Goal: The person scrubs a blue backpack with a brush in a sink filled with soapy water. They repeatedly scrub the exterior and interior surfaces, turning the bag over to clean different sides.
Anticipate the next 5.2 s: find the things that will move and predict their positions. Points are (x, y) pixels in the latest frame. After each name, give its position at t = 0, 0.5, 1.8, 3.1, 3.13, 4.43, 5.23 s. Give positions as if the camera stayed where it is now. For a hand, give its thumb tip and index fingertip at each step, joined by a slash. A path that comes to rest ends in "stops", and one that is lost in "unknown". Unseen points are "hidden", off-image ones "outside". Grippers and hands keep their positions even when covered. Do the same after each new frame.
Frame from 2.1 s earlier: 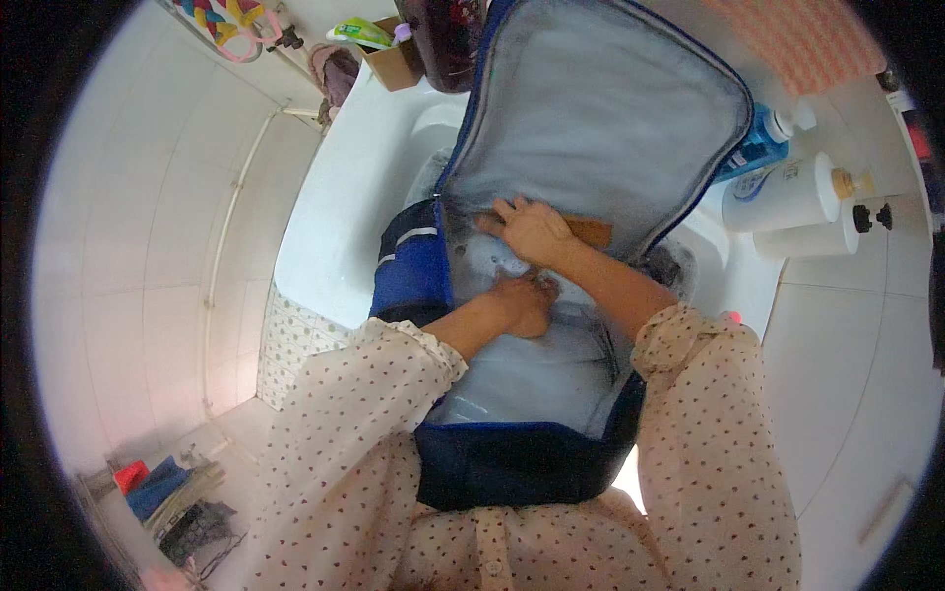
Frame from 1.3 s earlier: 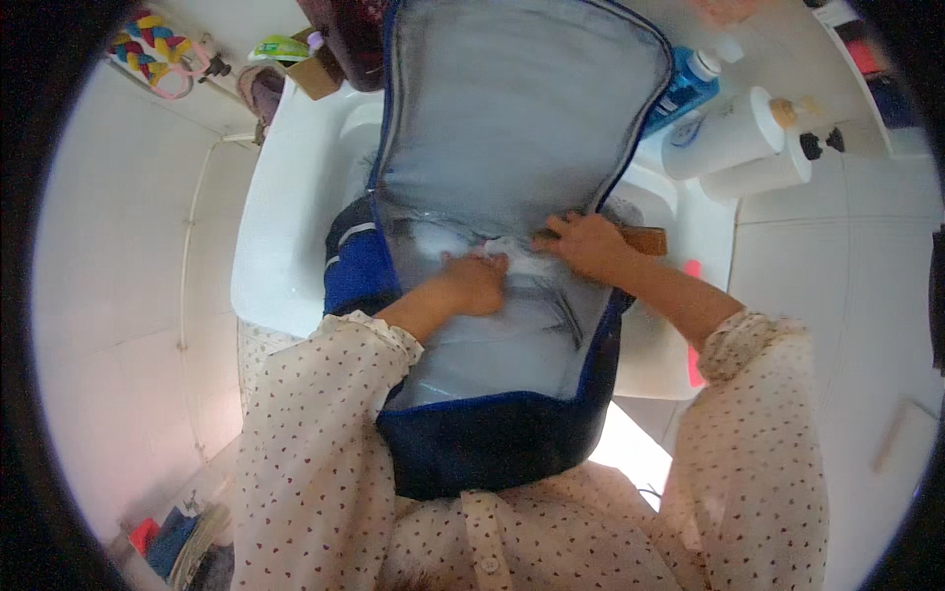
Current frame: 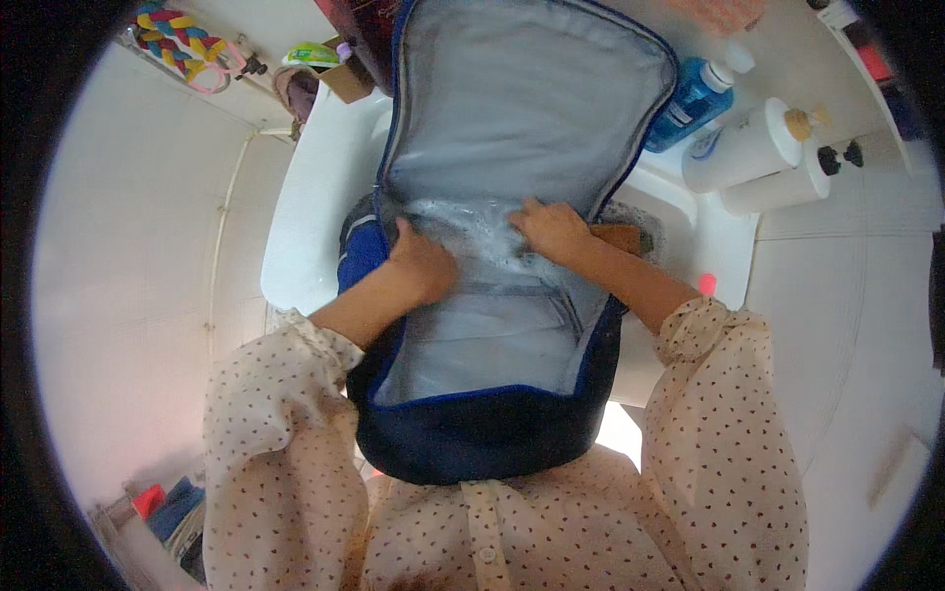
blue backpack with astronaut print: (495, 266) (493, 270) (495, 241) (513, 245) (515, 247) (534, 232) (512, 199)
wooden scrub brush: (588, 232) (578, 281) (546, 202) (533, 266) (512, 260) (744, 273) (601, 206)
left hand: (446, 281)/(439, 258) (432, 105)/(424, 103) (323, 67)/(322, 54) (308, 120)/(304, 107) (311, 119)/(308, 106) (325, 97)/(326, 90) (330, 96)/(327, 100)
right hand: (518, 239)/(510, 224) (516, 297)/(521, 266) (525, 166)/(528, 158) (501, 231)/(504, 232) (495, 238)/(495, 239) (685, 294)/(667, 264) (587, 217)/(581, 169)

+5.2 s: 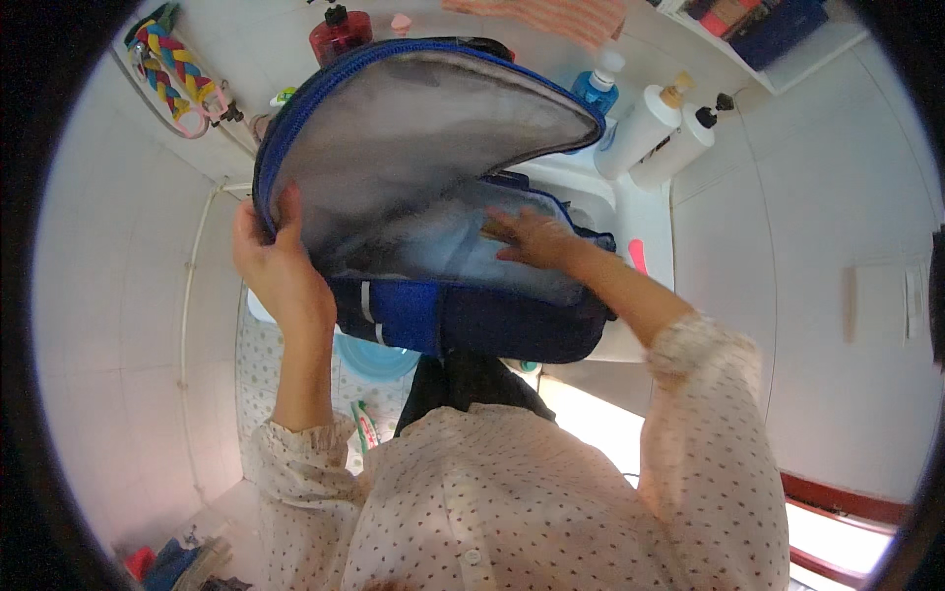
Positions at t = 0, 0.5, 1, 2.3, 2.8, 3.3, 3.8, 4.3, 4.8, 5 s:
blue backpack with astronaut print: (458, 251) (460, 248) (486, 274) (467, 244) (468, 261) (459, 258) (518, 174) (513, 194) (508, 245) (490, 248)
wooden scrub brush: (524, 239) (600, 239) (657, 290) (669, 266) (692, 281) stops
left hand: (295, 183)/(291, 186) (279, 178)/(273, 179) (475, 313)/(489, 277) (249, 141)/(237, 143) (464, 299)/(473, 269) (397, 262)/(417, 240) (464, 12)/outside (487, 98)/(546, 87) (394, 286)/(385, 205) (354, 283)/(331, 228)
right hand: (513, 251)/(501, 211) (571, 261)/(562, 242) (631, 239)/(635, 222) (652, 276)/(674, 247) (628, 239)/(648, 215) (582, 250)/(583, 240) (676, 165)/(654, 161) (655, 195)/(639, 194) (632, 211)/(625, 216) (630, 198)/(627, 206)

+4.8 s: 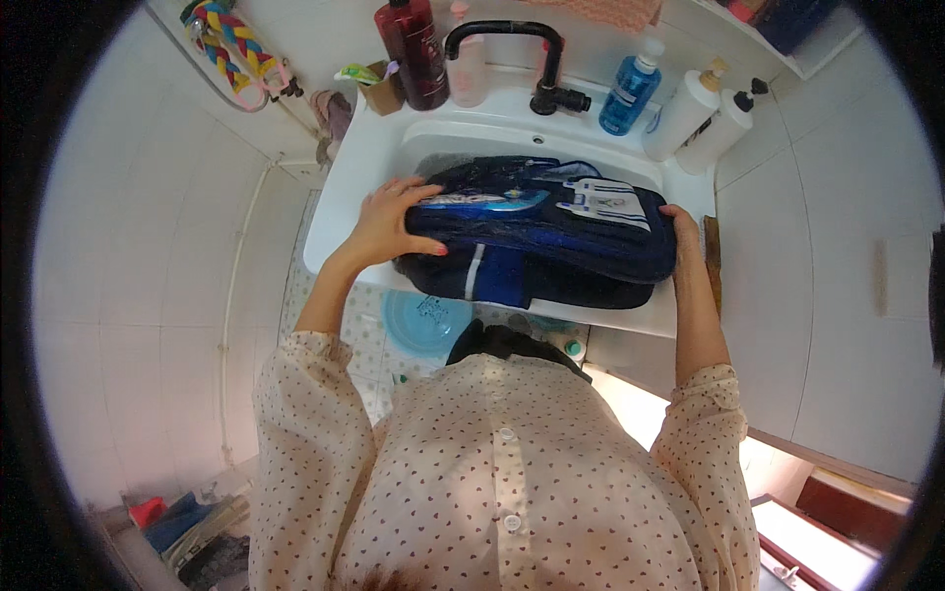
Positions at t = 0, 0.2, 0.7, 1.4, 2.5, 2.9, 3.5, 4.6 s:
blue backpack with astronaut print: (539, 229) (525, 232) (520, 237) (525, 246) (528, 261) (542, 263) (526, 266) (519, 290)
wooden scrub brush: (713, 259) (713, 259) (713, 259) (710, 238) (405, 199) (391, 202) (424, 183) (455, 164)
left hand: (439, 254)/(435, 190) (406, 253)/(389, 209) (415, 271)/(439, 245) (410, 238)/(382, 227) (417, 238)/(397, 233) (418, 236)/(412, 235) (423, 231)/(419, 236) (437, 243)/(429, 246)
right hand: (655, 205)/(650, 210) (653, 193)/(652, 201) (670, 225)/(673, 207) (706, 235)/(715, 229) (434, 218)/(429, 214) (433, 232)/(423, 231) (458, 195)/(445, 187) (446, 225)/(447, 218)

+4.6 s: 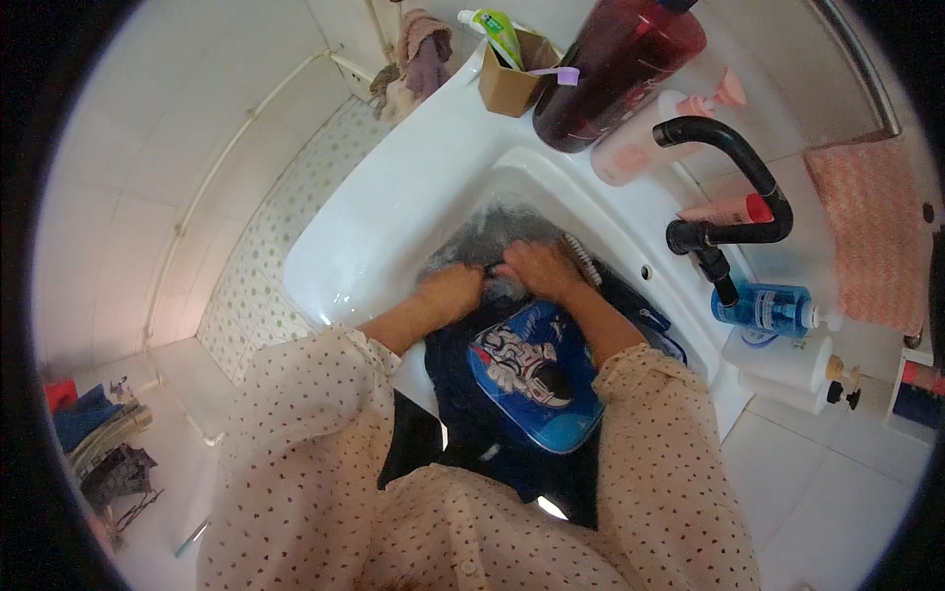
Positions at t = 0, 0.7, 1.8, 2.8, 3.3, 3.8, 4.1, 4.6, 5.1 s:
blue backpack with astronaut print: (539, 392) (535, 394) (536, 387) (540, 366) (545, 367) (542, 367) (541, 368) (540, 382) (530, 378)
wooden scrub brush: (579, 260) (577, 271) (589, 260) (625, 269) (484, 295) (507, 290) (493, 308) (568, 283) hidden
left hand: (485, 288)/(472, 280) (489, 285)/(477, 287) (502, 253)/(486, 248) (490, 256)/(476, 260) (437, 224)/(459, 247) (447, 232)/(449, 256) (464, 247)/(453, 266) (495, 264)/(485, 248) (496, 223)/(480, 245)
right hand: (504, 269)/(509, 259) (510, 259)/(519, 256) (509, 230)/(518, 237) (608, 299)/(598, 260) (494, 311)/(476, 273) (508, 286)/(505, 261) (498, 292)/(494, 265) (537, 268)/(548, 251) (515, 226)/(525, 242)

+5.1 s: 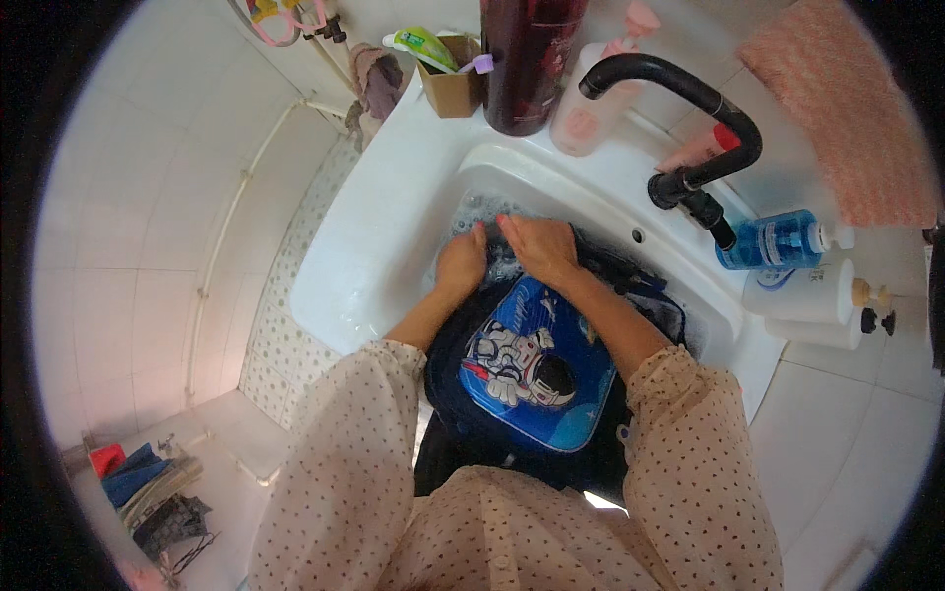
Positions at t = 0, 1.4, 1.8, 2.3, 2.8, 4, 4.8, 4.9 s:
blue backpack with astronaut print: (549, 372) (567, 342) (567, 352) (586, 371) (572, 357) (607, 370) (592, 354) (589, 352)
wooden scrub brush: hidden (518, 286) (607, 310) (635, 325) (640, 332) hidden (648, 367) (643, 351)
left hand: (484, 225)/(477, 250) (462, 240)/(454, 262) (460, 245)/(445, 264) (479, 241)/(466, 255) (442, 228)/(426, 242) (493, 289)/(469, 287) (471, 274)/(449, 266) (470, 275)/(448, 267)
right hand: (499, 223)/(516, 237) (532, 306)/(521, 274) (592, 311)/(594, 283) (616, 333)/(617, 309) (625, 335)/(620, 311) (642, 350)/(619, 321) (636, 291)/(641, 286) (636, 290)/(640, 285)

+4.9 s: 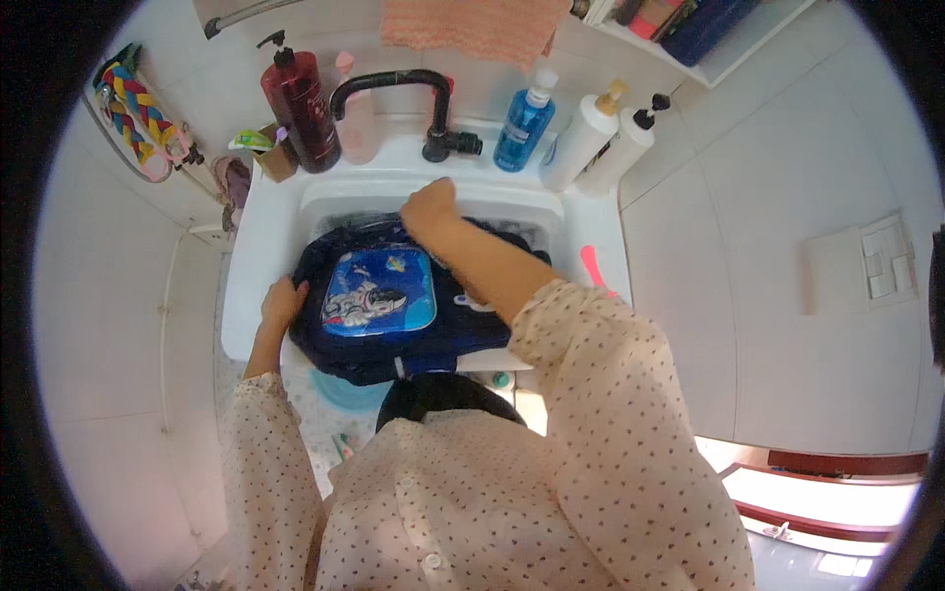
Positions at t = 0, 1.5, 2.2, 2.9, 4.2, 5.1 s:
blue backpack with astronaut print: (416, 295) (415, 295) (415, 302) (427, 302) (400, 305) (409, 307)
wooden scrub brush: (458, 269) (447, 253) (423, 243) (470, 240) (437, 255) (343, 293)
left hand: (305, 283)/(291, 286) (311, 212)/(300, 218) (330, 283)/(324, 273) (382, 252)/(380, 211) (339, 234)/(325, 229) (313, 273)/(305, 281)
right hand: (418, 222)/(423, 218) (442, 268)/(432, 254) (412, 248)/(408, 234) (461, 246)/(457, 232) (435, 263)/(430, 248) (349, 298)/(340, 288)

